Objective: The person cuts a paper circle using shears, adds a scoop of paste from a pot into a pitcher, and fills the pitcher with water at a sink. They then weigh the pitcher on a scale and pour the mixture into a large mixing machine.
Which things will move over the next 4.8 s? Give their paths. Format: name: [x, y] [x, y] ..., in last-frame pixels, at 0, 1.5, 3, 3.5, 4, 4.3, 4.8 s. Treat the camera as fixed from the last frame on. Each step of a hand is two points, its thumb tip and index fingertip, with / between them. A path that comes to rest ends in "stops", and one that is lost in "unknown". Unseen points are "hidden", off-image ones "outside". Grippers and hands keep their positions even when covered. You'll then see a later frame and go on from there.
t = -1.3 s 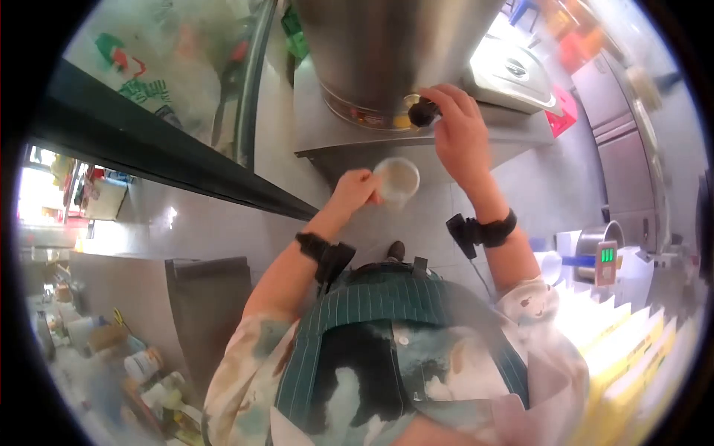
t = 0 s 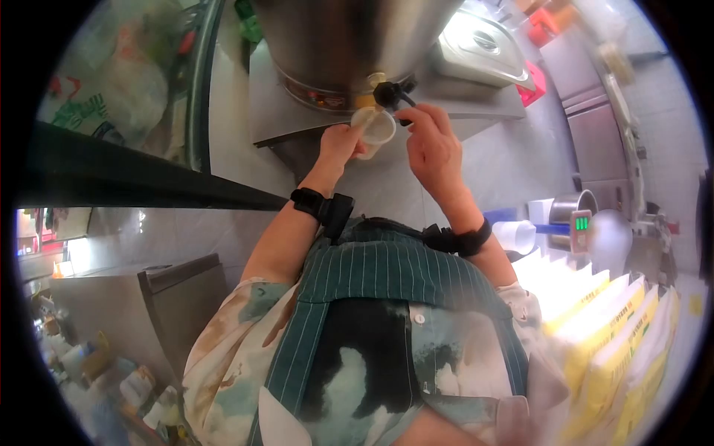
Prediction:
small translucent plastic cup: [373, 128] [369, 132] [371, 136] [378, 135] [458, 151] [532, 192] [564, 236]
black water boiler tap lever: [406, 103] [405, 106] [402, 106] [423, 82] [405, 88] [405, 88] hidden
left hand: [358, 127]/[362, 140] [356, 135]/[359, 141] [358, 139]/[360, 147] [365, 139]/[366, 148] [449, 149]/[449, 157] [524, 184]/[521, 189] [554, 180]/[547, 183]
right hand: [420, 134]/[406, 113] [425, 126]/[415, 100] [414, 121]/[413, 107] [428, 109]/[434, 86] [486, 190]/[492, 171] [530, 212]/[534, 205] [562, 242]/[563, 242]

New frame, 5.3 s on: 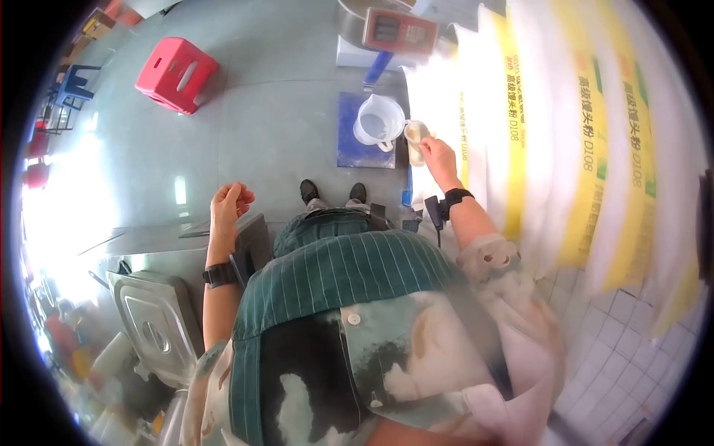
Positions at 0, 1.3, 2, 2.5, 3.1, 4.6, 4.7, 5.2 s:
small translucent plastic cup: [416, 139] [427, 122] stops
left hand: [237, 179]/[244, 184] [247, 199]/[253, 202] [246, 202]/[253, 205] [247, 203]/[253, 206] [247, 205]/[254, 208] [244, 209]/[251, 212] stops
right hand: [422, 142]/[424, 140] [429, 124]/[431, 124] [428, 121]/[432, 121] [431, 121]/[436, 123] [432, 123]/[437, 123] [430, 118]/[436, 117] stops

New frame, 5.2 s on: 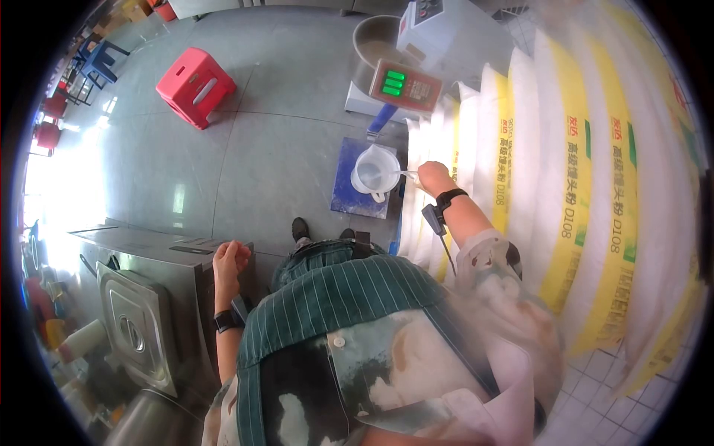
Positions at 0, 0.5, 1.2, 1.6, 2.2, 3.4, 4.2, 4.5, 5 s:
small translucent plastic cup: [421, 180] [444, 178] [421, 165] [316, 199] [239, 340] [246, 440] stops
right hand: [422, 174]/[424, 175] [428, 175]/[427, 174] [425, 172]/[427, 170] [330, 213]/[330, 209] [261, 339]/[258, 340] outside outside outside outside

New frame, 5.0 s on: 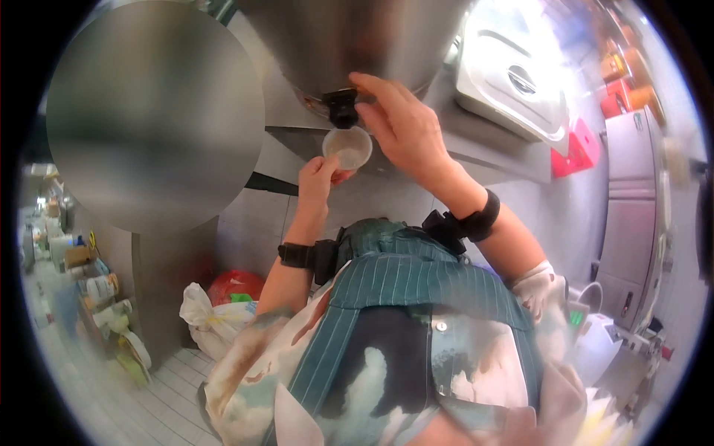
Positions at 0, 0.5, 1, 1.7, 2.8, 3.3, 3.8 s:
small translucent plastic cup: [347, 148] [442, 179] [543, 292] [530, 335] stops
black water boiler tap lever: [340, 96] [354, 101] [354, 101] [354, 101] hidden hidden hidden
left hand: [339, 154]/[341, 163] [423, 174]/[419, 182] [524, 220]/[513, 226] [517, 209]/[507, 214] [515, 214]/[508, 218] [515, 214]/[509, 218] [508, 211]/[502, 216]
right hand: [368, 105]/[363, 84] [460, 208]/[459, 201] [537, 301]/[537, 301] [531, 334]/[529, 337] stops

